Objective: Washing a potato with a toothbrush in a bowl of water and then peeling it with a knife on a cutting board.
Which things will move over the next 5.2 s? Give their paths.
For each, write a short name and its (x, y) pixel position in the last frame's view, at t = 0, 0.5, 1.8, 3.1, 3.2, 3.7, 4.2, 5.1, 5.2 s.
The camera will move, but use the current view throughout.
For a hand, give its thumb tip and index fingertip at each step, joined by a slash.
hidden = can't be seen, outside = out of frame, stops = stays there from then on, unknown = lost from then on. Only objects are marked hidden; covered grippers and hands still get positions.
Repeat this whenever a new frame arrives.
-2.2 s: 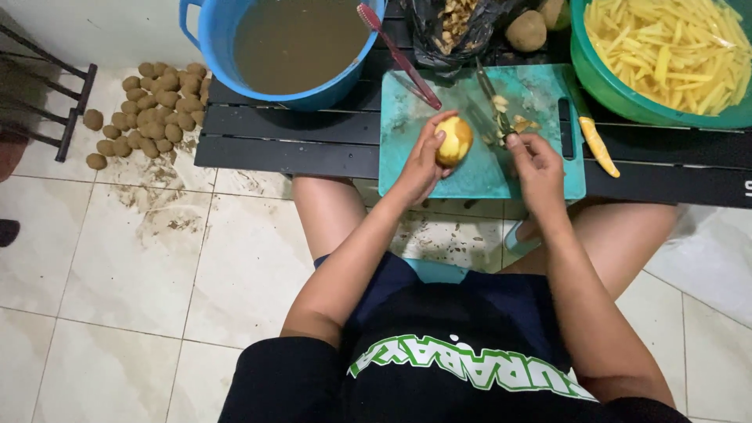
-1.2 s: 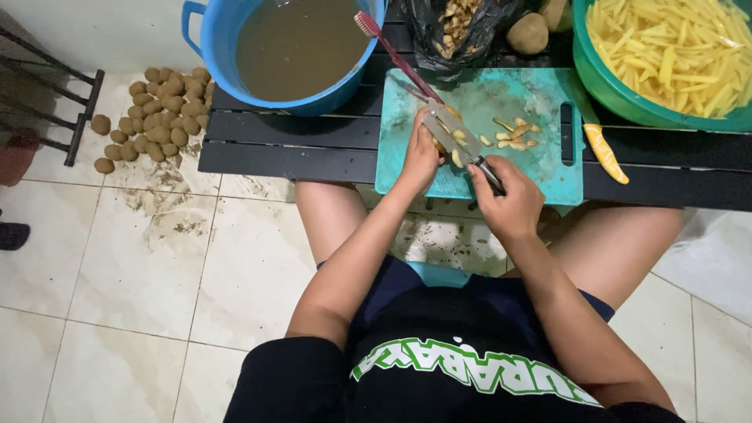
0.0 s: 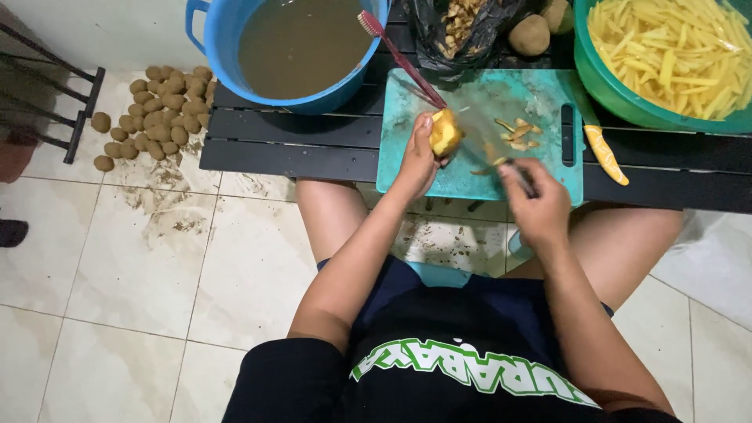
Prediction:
partly peeled potato: (444, 133) (445, 136) (469, 153) (453, 134) (451, 136) (454, 134) (464, 140) (462, 146) (467, 151)
black-handled kitchen knife: (493, 153) (476, 152) (485, 124) (496, 147) (495, 149) (475, 157) (512, 122) (486, 144) (491, 136)
left hand: (427, 119)/(444, 114) (431, 119)/(445, 107) (461, 141)/(475, 133) (439, 120)/(452, 114) (440, 120)/(443, 119) (431, 127)/(444, 123) (452, 129)/(459, 115) (442, 131)/(452, 117) (457, 137)/(471, 129)
right hand: (499, 172)/(508, 166) (485, 177)/(496, 172) (497, 142)/(500, 149) (505, 169)/(509, 174) (502, 171)/(509, 173) (483, 181)/(495, 175) (521, 145)/(521, 152) (493, 164)/(502, 169) (491, 157)/(503, 160)

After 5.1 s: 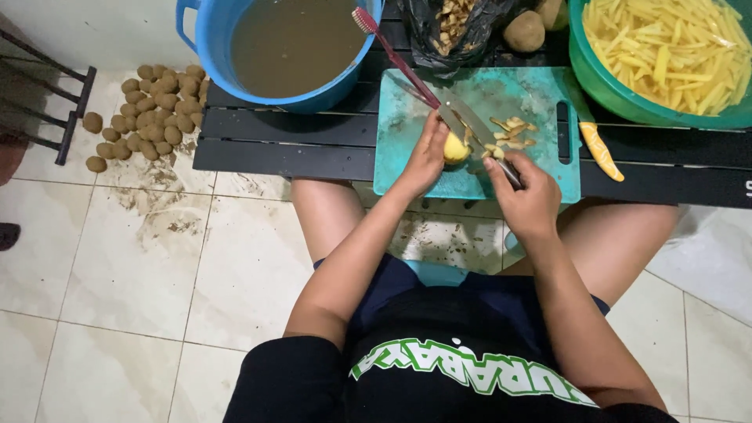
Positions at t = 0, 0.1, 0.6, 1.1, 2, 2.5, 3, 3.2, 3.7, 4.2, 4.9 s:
partly peeled potato: (456, 143) (461, 148) (443, 137) (450, 144) (453, 152) (453, 156) (461, 157) (460, 147) (451, 145) (458, 137) (440, 128)
black-handled kitchen knife: (481, 141) (485, 133) (473, 153) (477, 138) (486, 149) (491, 159) (497, 140) (508, 138) (487, 154) (510, 141) (498, 146)
left hand: (436, 129)/(446, 114) (451, 135)/(465, 126) (424, 113)/(441, 110) (435, 123)/(447, 114) (442, 127)/(458, 133) (442, 139)/(453, 122) (449, 135)/(464, 135) (446, 130)/(462, 122) (438, 126)/(452, 121) (445, 125)/(457, 107) (412, 112)/(443, 112)
right hand: (488, 162)/(496, 166) (486, 155)/(497, 157) (479, 177)/(491, 172) (484, 158)/(492, 163) (496, 170)/(501, 171) (503, 178)/(508, 174) (506, 157)/(515, 154) (514, 158)/(522, 151) (496, 173)/(505, 170) (515, 160)/(520, 162) (506, 165)/(509, 168)

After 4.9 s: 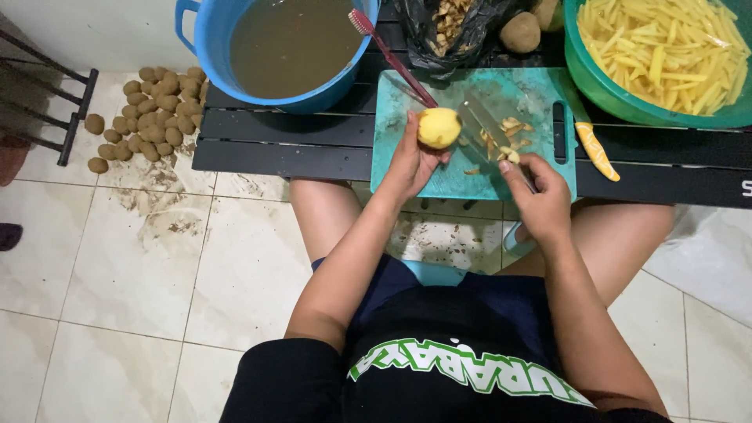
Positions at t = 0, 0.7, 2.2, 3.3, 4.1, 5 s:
partly peeled potato: (438, 128) (440, 134) (446, 133) (454, 144) (451, 132) (449, 134)
black-handled kitchen knife: (496, 146) (470, 160) (494, 142) (500, 111) (478, 156) (514, 111)
left hand: (410, 112)/(441, 112) (415, 111)/(446, 129) (449, 133)/(435, 97) (438, 126)/(458, 115) (433, 125)/(442, 119) (430, 117)/(448, 113)
right hand: (504, 165)/(507, 168) (483, 179)/(492, 176) (504, 161)/(501, 171) (507, 134)/(509, 137) (489, 176)/(500, 175) (520, 139)/(518, 150)

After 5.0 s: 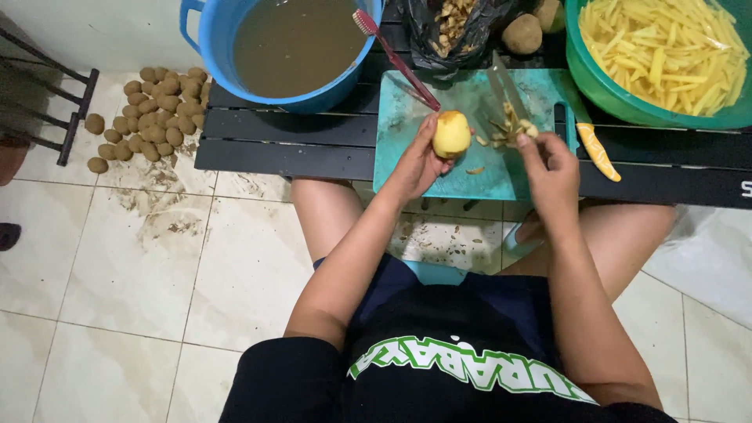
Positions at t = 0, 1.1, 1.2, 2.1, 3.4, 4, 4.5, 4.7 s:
partly peeled potato: (451, 134) (455, 144) (454, 142) (444, 142) (442, 132) (434, 132) (449, 138) (458, 142)
black-handled kitchen knife: (516, 110) (488, 107) (495, 105) (467, 152) (508, 108) (489, 133) (491, 123) (479, 138)
left hand: (432, 117)/(450, 113) (440, 127)/(457, 122) (440, 123)/(459, 114) (428, 122)/(447, 128) (425, 119)/(444, 109) (415, 119)/(437, 115) (450, 136)/(447, 111) (466, 147)/(446, 125)
right hand: (522, 138)/(520, 150) (494, 129)/(501, 133) (504, 127)/(505, 137) (475, 171)/(481, 171) (520, 136)/(528, 122) (502, 162)/(511, 145) (505, 156)/(506, 144) (492, 164)/(498, 145)

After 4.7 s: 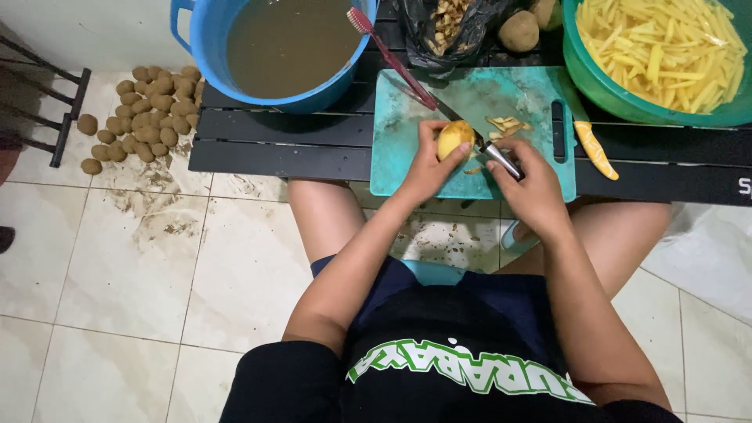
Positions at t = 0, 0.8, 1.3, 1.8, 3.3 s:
partly peeled potato: (455, 141) (453, 139) (465, 145) (472, 173) (432, 130)
black-handled kitchen knife: (476, 137) (486, 132) (505, 114) (489, 129) (454, 159)
left hand: (463, 147)/(443, 124) (462, 144)/(451, 117) (479, 156)/(471, 122) (484, 181)/(493, 137) (410, 109)/(430, 119)
right hand: (489, 164)/(495, 145) (500, 160)/(504, 143) (518, 150)/(522, 135) (506, 154)/(510, 133) (463, 179)/(474, 169)

